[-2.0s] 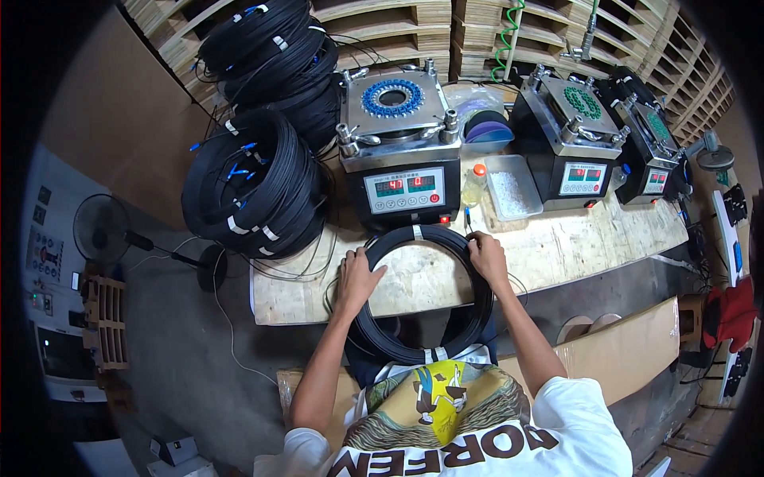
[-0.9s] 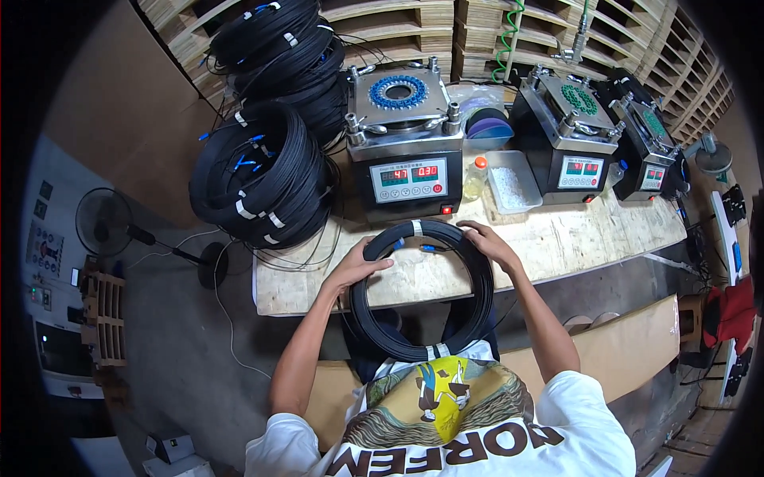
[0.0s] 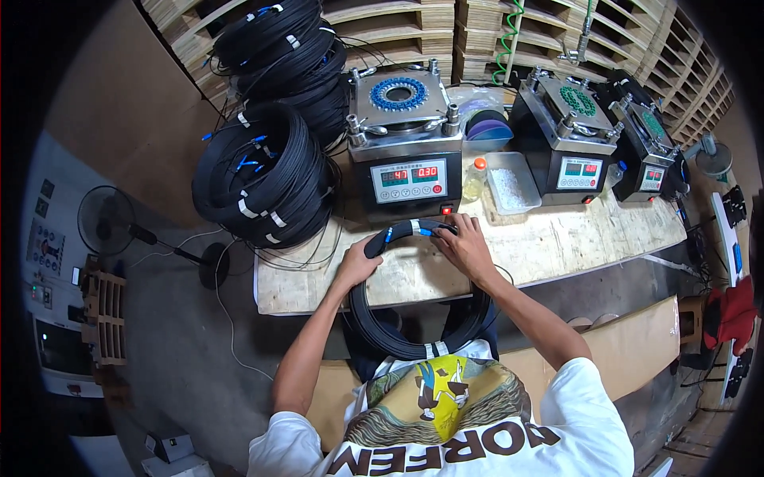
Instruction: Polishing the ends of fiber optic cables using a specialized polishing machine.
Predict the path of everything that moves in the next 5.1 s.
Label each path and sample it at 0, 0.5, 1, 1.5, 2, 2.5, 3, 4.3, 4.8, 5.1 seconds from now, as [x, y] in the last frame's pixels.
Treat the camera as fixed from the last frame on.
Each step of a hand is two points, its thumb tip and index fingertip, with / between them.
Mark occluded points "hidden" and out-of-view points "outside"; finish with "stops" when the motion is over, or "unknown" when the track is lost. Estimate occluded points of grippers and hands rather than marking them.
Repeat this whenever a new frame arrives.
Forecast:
black fiber cable coil with white tape and blue connectors: [420, 290] [423, 284] [420, 283] [415, 283] [266, 178] [253, 157] [262, 156] [266, 153] [261, 148] [261, 148]
left hand: [379, 259]/[381, 234] [386, 247]/[381, 227] [380, 236]/[378, 230] [371, 231]/[368, 232] [181, 111]/[187, 146] [203, 112]/[204, 134] [212, 113]/[209, 131] [230, 118]/[220, 114] [303, 73]/[300, 67] [510, 101]/[499, 102]
right hand: [442, 243]/[436, 227] [457, 210]/[451, 187] [438, 233]/[438, 215] [439, 227]/[446, 211] [262, 77]/[281, 70] [250, 92]/[269, 90] [255, 93]/[260, 91] [259, 100]/[268, 90] [364, 72]/[361, 60] [602, 152]/[598, 145]

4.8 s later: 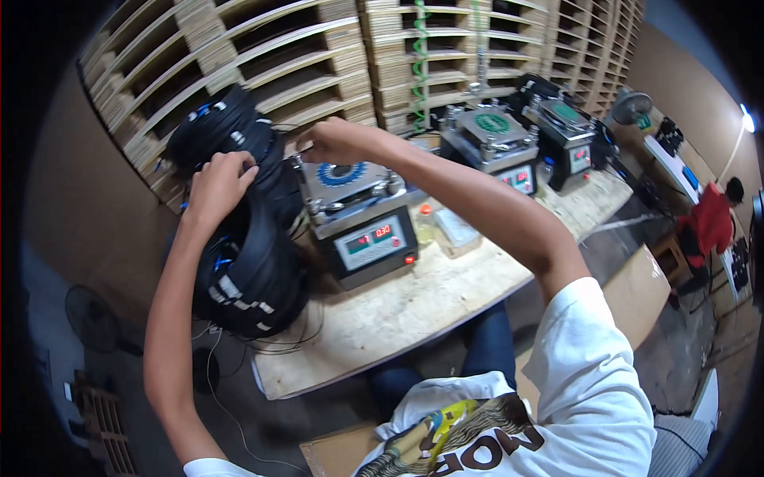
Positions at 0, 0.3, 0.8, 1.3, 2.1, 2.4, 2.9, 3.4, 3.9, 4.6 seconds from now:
black fiber cable coil with loose blue-tipped ends: hidden [601, 136] [601, 136] [601, 136] [588, 139] [595, 138] [608, 140] [640, 128] [665, 124] [638, 153]
left hand: [259, 170]/[254, 164] [435, 150]/[425, 153] [568, 170]/[561, 175] [619, 168]/[612, 176] [604, 149]/[598, 169] [597, 145]/[595, 160] [602, 148]/[603, 159] [623, 145]/[630, 155] [642, 144]/[636, 154] [651, 128]/[662, 106]
right hand: [309, 158]/[304, 147] [523, 161]/[519, 156] [618, 207]/[613, 210] [627, 182]/[626, 195] [608, 154]/[611, 161] [609, 150]/[610, 157] [620, 141]/[626, 147] [653, 130]/[655, 124] [686, 136]/[684, 122] [667, 134]/[656, 115]

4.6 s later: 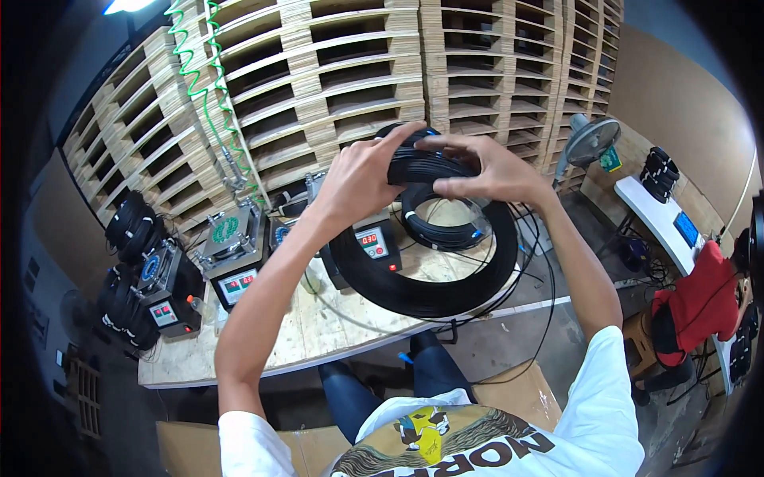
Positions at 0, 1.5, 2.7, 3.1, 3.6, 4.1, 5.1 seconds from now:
black fiber cable coil with loose blue-tipped ends: [423, 235] [347, 258] [363, 271] [365, 270] [367, 271] [368, 269] [363, 272]
left hand: [398, 187]/[421, 124] [299, 245]/[295, 224] [353, 248]/[356, 222] [351, 247]/[352, 228] [357, 250]/[360, 225] [360, 243]/[367, 220] [432, 249]/[457, 242]
right hand: [442, 188]/[426, 150] [382, 128]/[374, 130] [349, 210]/[345, 198] [388, 220]/[382, 216] [377, 224]/[375, 222] [372, 208]/[370, 209] [348, 219]/[355, 226]

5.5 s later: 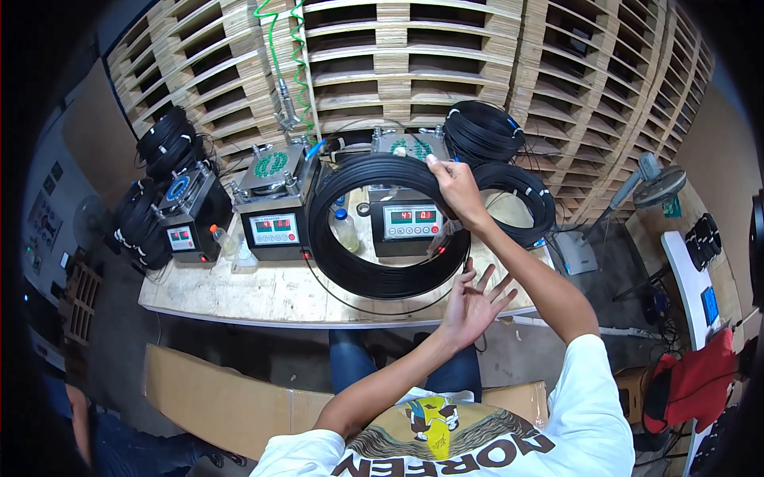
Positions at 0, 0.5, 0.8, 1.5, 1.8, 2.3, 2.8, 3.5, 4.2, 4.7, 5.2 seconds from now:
black fiber cable coil with loose blue-tipped ends: [389, 225] [373, 186] [396, 194] [408, 208] [404, 187] [409, 193] [409, 199] [410, 199] [412, 194] stops
left hand: [470, 272]/[474, 264] [415, 274]/[434, 270] [379, 297]/[398, 294] [317, 200]/[318, 185] [321, 176]/[336, 168] [335, 183]/[336, 178] [337, 188]/[338, 185] [319, 163]/[324, 164] [351, 98]/[356, 104] [340, 125]/[344, 128] [331, 148]/[339, 148]
right hand: [424, 160]/[425, 179] [471, 145]/[454, 169] [491, 160]/[474, 185] [489, 179]/[473, 201] [479, 157]/[467, 177] [472, 157]/[462, 172] [469, 163]/[458, 176] [474, 161]/[468, 159] [445, 91]/[441, 93] [478, 70]/[472, 72] [484, 168]/[478, 172]

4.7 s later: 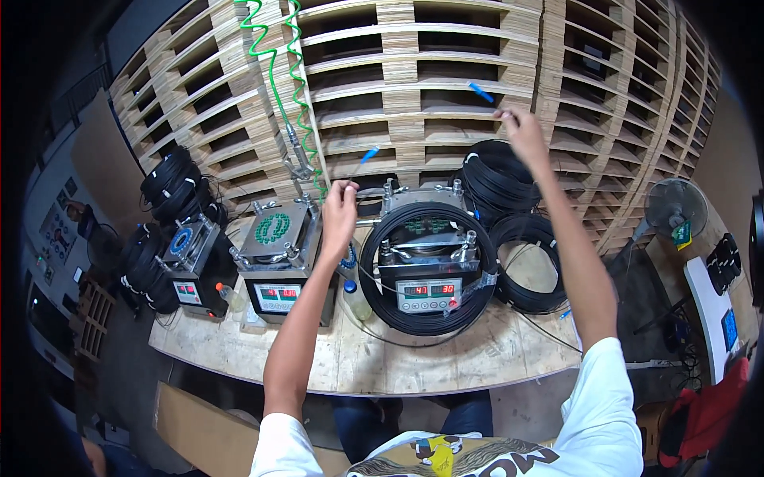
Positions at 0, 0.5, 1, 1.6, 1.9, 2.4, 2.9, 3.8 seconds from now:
left hand: [349, 186]/[354, 188] [339, 217]/[348, 216] [436, 293]/[439, 297] [437, 303]/[428, 279] [435, 291]/[442, 283] [441, 303]/[444, 299] [420, 274]/[422, 284] [455, 306]/[447, 295]
right hand: [505, 115]/[498, 116] [513, 235]/[505, 239] [460, 268]/[443, 269] [450, 299]/[437, 298] [439, 321]/[433, 327] [446, 310]/[441, 315] [450, 306]/[444, 314] [454, 313]/[445, 316]

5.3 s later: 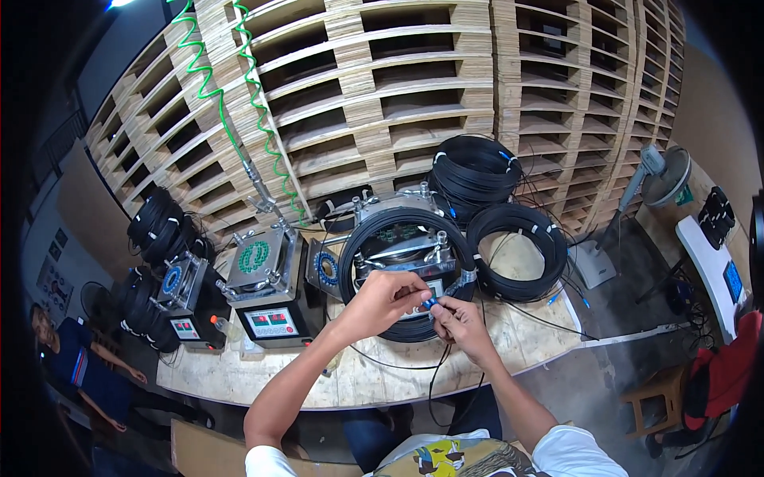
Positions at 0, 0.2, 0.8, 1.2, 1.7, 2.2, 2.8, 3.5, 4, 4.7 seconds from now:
left hand: [429, 296]/[424, 296] [426, 291]/[425, 294] [428, 294]/[427, 291] [427, 296]/[428, 288] [424, 295]/[423, 291] [427, 300]/[428, 293] [422, 290]/[418, 292] [423, 301]/[418, 301] [284, 280]/[287, 280] [232, 335]/[229, 334]
right hand: [433, 307]/[422, 314] [433, 304]/[423, 310] [435, 304]/[426, 311] [432, 305]/[425, 312] [433, 304]/[426, 307] [436, 305]/[439, 306] [438, 304]/[437, 300] [432, 308]/[434, 303] [440, 303]/[442, 299] [442, 297]/[446, 294]

